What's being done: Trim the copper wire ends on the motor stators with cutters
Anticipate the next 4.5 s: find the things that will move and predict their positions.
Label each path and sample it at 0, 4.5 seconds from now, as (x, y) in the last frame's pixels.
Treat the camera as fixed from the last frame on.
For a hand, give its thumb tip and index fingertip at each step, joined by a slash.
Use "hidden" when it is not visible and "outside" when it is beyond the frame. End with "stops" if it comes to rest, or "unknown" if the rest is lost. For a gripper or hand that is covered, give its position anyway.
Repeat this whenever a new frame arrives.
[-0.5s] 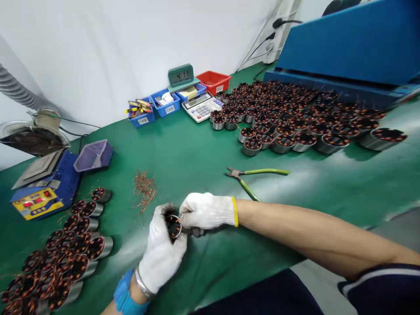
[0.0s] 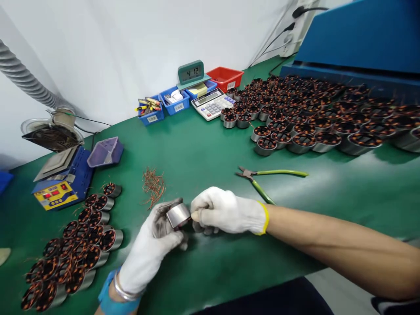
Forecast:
copper-wound motor stator: (178, 216) (183, 229)
left hand: (183, 232)/(177, 213) (178, 224)/(176, 222)
right hand: (194, 220)/(199, 228) (191, 231)/(184, 213)

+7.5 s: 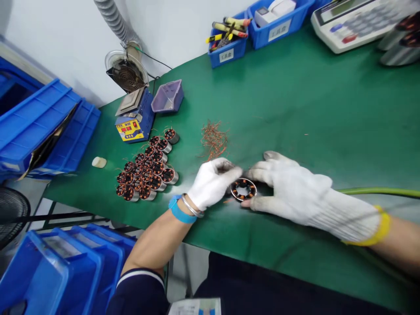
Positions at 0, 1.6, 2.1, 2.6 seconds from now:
green-handled wire cutters: (367, 194) (367, 194) (367, 194) (330, 183)
left hand: (245, 167)/(233, 173) (263, 199)/(246, 170) (261, 175)/(247, 146) (257, 174)/(247, 146)

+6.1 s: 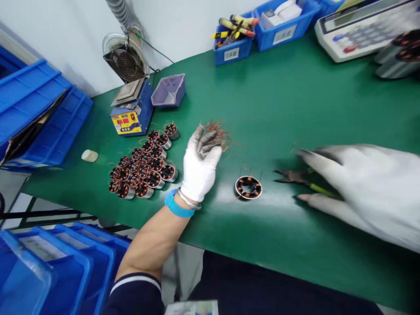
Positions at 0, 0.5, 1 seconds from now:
copper-wound motor stator: (248, 188) (330, 134) hidden
left hand: (223, 144)/(204, 127) (227, 144)/(205, 128) (237, 151)/(217, 134)

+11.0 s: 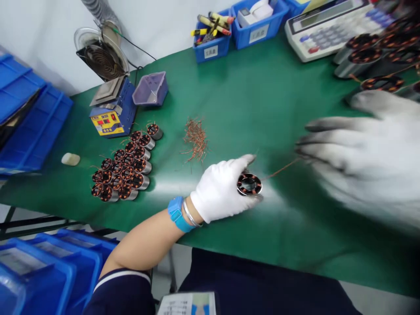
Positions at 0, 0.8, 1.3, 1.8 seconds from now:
copper-wound motor stator: (249, 185) (255, 176) (251, 178) (256, 177)
left hand: (260, 196)/(254, 159) (244, 169)/(232, 173) (231, 149)/(219, 168) (241, 159)/(221, 177)
right hand: (298, 162)/(298, 156) (256, 182)/(253, 177) (247, 186)/(259, 181) unknown

